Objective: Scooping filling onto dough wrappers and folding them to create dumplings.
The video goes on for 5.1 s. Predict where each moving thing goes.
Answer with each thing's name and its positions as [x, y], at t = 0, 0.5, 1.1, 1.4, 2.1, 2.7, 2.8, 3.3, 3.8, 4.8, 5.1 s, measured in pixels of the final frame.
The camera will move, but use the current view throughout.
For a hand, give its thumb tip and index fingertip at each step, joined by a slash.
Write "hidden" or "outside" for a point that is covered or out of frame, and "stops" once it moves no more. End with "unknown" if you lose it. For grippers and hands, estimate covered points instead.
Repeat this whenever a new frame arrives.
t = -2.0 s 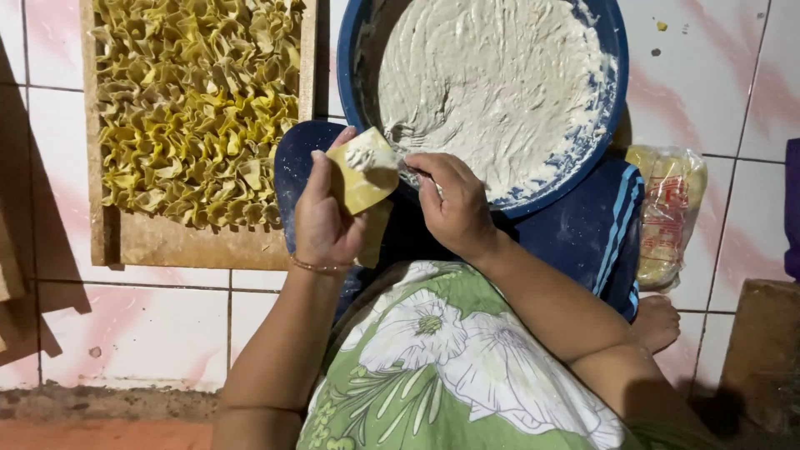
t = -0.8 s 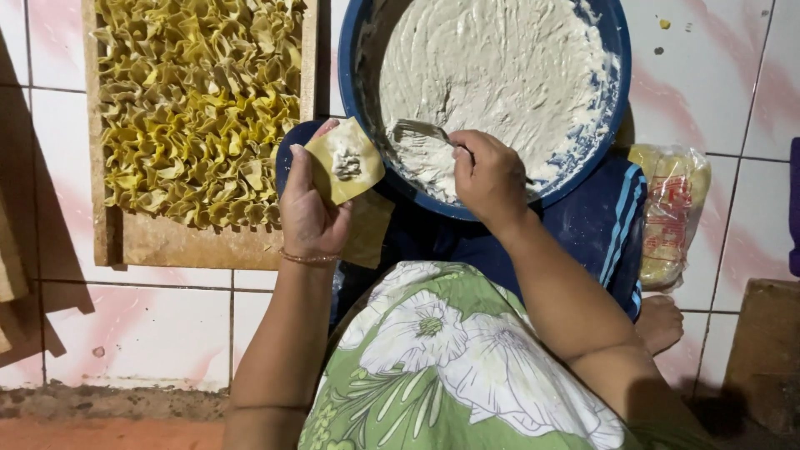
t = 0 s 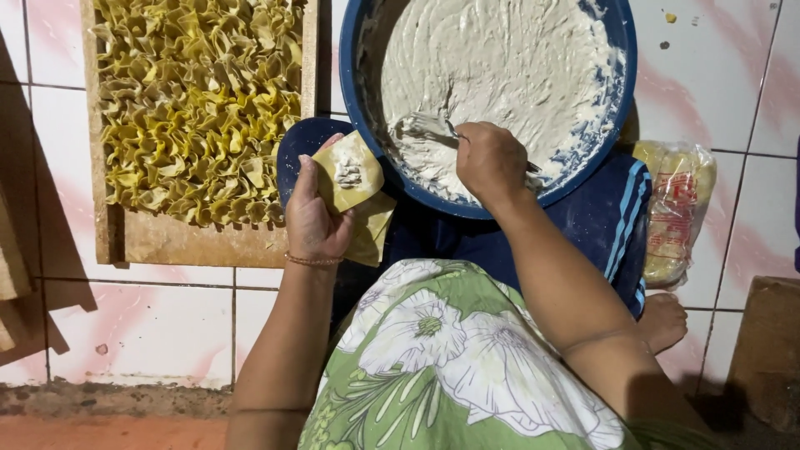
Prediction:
metal fork: [465, 140] [447, 143] [419, 168] [422, 164] [455, 179] [465, 180] [477, 166] [477, 182] [470, 187] [467, 160] [467, 161]
yellow dough wrapper: [348, 171] [347, 172] [351, 162] [340, 159] [392, 183] [402, 188] [413, 174] [420, 184] [418, 188] [409, 178] [413, 178]
left hand: [304, 158]/[336, 139] [302, 159]/[336, 138] [303, 150]/[335, 123] [293, 151]/[325, 126] [356, 146]/[414, 150] [371, 136]/[427, 150] [383, 150]/[416, 146] [419, 182]/[422, 166] [422, 180]/[418, 171] [401, 176]/[405, 161] [406, 180]/[405, 168]
right hand: [467, 137]/[455, 136] [449, 144]/[438, 138] [424, 173]/[407, 165] [427, 164]/[412, 164] [417, 171]/[406, 169] [432, 171]/[421, 173] [434, 163]/[430, 159] [420, 180]/[427, 175] [411, 186]/[418, 175] [432, 172]/[432, 174] [436, 172]/[438, 166]

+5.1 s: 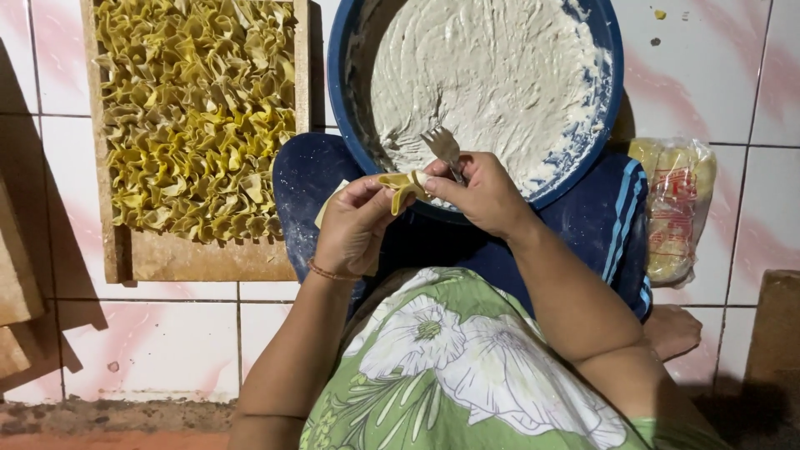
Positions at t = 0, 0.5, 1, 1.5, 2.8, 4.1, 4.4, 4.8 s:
metal fork: [455, 169] [446, 172] [447, 170] [461, 150] [439, 174] [478, 155] [455, 151] [447, 137]
yellow dough wrapper: [402, 188] [410, 185] [420, 177] [376, 191] [279, 234] hidden hidden hidden
yellow dough wrapper: [330, 210] [330, 210] [330, 210] [330, 210] [330, 210] [359, 217] [341, 224] [331, 193]
left hand: [396, 190]/[395, 178] [401, 187]/[398, 169] [414, 198]/[414, 164] [376, 197]/[365, 174] [295, 233]/[287, 234] [360, 229]/[364, 221] [317, 214]/[321, 215] [296, 188]/[313, 168]
right hand: [425, 181]/[427, 175] [409, 201]/[416, 173] [428, 184]/[422, 178] [442, 158]/[436, 159] [426, 168]/[422, 157] [475, 152]/[475, 159] [454, 154]/[450, 163] [450, 147]/[443, 136]

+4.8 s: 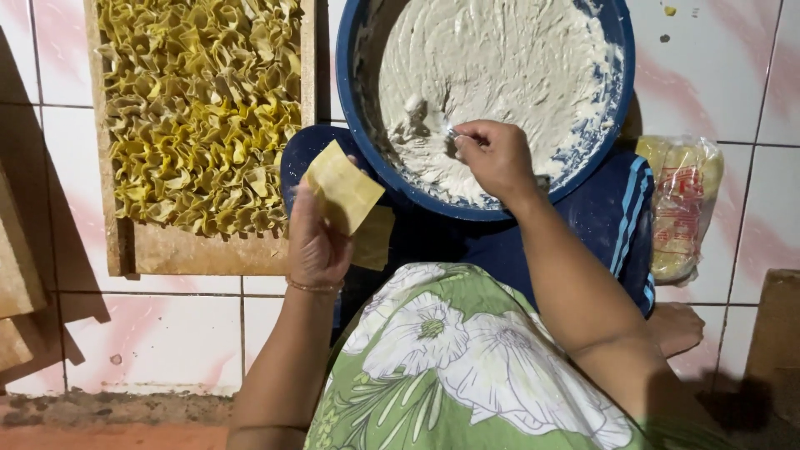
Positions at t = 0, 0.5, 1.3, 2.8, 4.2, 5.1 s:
metal fork: [455, 132] [436, 156] [467, 134] [428, 164] [463, 199] [473, 180]
yellow dough wrapper: [341, 188] [368, 164] [320, 157] [361, 170] [402, 202] [409, 193]
left hand: [304, 182]/[321, 162] [342, 157]/[351, 137] [282, 151]/[303, 130] [322, 168]/[340, 159] [386, 166]/[424, 184] [391, 188]/[409, 167]
right hand: [458, 142]/[452, 131] [439, 166]/[429, 157] [477, 139]/[464, 135] [436, 167]/[424, 161] [425, 189]/[420, 180] [434, 177]/[435, 176]

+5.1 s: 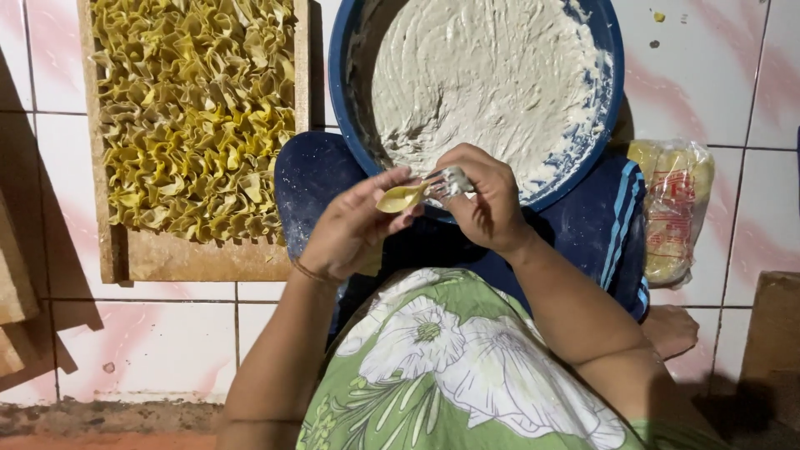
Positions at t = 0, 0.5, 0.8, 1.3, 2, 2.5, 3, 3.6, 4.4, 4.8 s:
metal fork: [465, 184] [458, 205] [455, 201] [466, 179] [459, 178] [448, 188] [446, 192] [459, 177] [442, 165] [444, 166]
yellow dough wrapper: [401, 198] [409, 210] [407, 209] [402, 199] [408, 197] [419, 185] [422, 192] [376, 195] [250, 266] [263, 252]
left hand: [384, 193]/[402, 171] [410, 204]/[411, 184] [405, 207]/[402, 192] [394, 197]/[401, 182] [398, 200]/[398, 190] [403, 195]/[411, 176] [418, 210]/[417, 184] [382, 203]/[375, 173] [259, 258]/[249, 262] [273, 240]/[264, 247]
right hand: [426, 181]/[428, 180] [417, 199]/[417, 199] [416, 197]/[411, 190] [434, 176]/[426, 171] [427, 192]/[430, 184] [413, 204]/[424, 192] [430, 187]/[432, 201] [434, 181]/[424, 171] [423, 178]/[416, 172] [425, 179]/[419, 172]

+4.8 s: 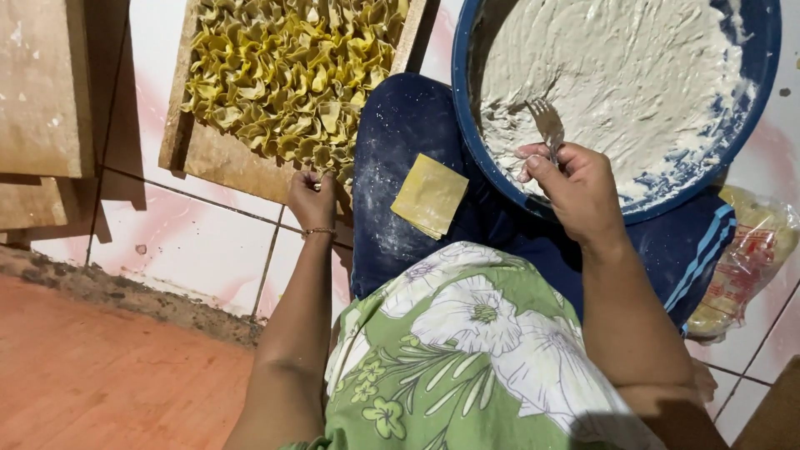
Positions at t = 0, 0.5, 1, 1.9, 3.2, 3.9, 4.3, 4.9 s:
metal fork: [552, 148] [557, 147] [564, 143] [556, 151] [559, 140] [533, 143] [565, 134] [562, 168]
yellow dough wrapper: [430, 195] [430, 195] [430, 195] [448, 190] [476, 112] [474, 118] [441, 96] [527, 163]
left hand: [328, 175]/[317, 179] [334, 169]/[323, 172] [325, 166]/[320, 164] [451, 218]/[448, 214] [440, 98]/[450, 88] [434, 98]/[461, 87] [388, 82]/[416, 69] [493, 119]/[526, 140]
right hand: [528, 155]/[521, 147] [534, 153]/[527, 150] [566, 154]/[561, 137] [556, 151]/[546, 155] [564, 142]/[556, 133] [537, 148]/[533, 136] [561, 137]/[553, 127] [548, 159]/[540, 157]

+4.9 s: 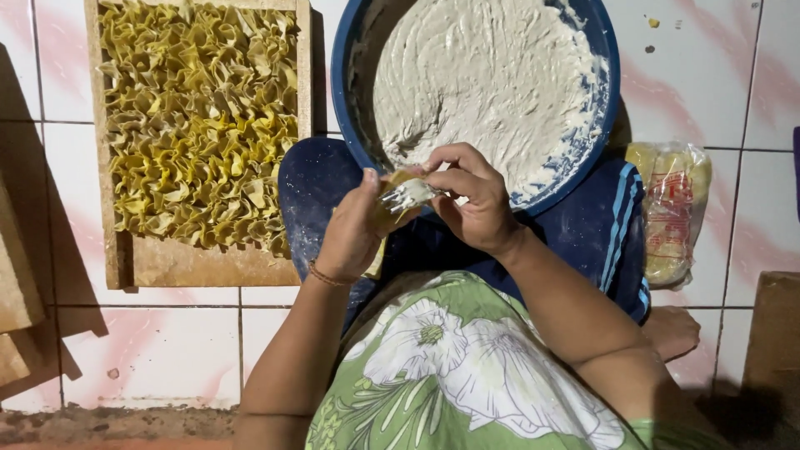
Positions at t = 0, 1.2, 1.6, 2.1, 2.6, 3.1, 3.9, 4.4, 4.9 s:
metal fork: [440, 190] [458, 206] [457, 208] [455, 198] [444, 194] [450, 168] [438, 172] [442, 177] [439, 181]
yellow dough wrapper: [398, 200] [411, 207] [411, 207] [410, 204] [408, 207] [404, 198] [420, 186] stops
left hand: [371, 165]/[413, 171] [411, 205]/[417, 182] [419, 201]/[418, 191] [414, 193]/[417, 180] [406, 198]/[411, 187] [387, 192]/[395, 183] [408, 195]/[411, 178] [446, 229]/[419, 173] [424, 214]/[409, 169]
right hand: [424, 187]/[420, 186] [425, 199]/[424, 197] [427, 198]/[422, 201] [434, 204]/[420, 186] [413, 189]/[411, 187] [428, 183]/[430, 187] [414, 205]/[424, 189] [431, 190]/[431, 195] [429, 188]/[428, 192]

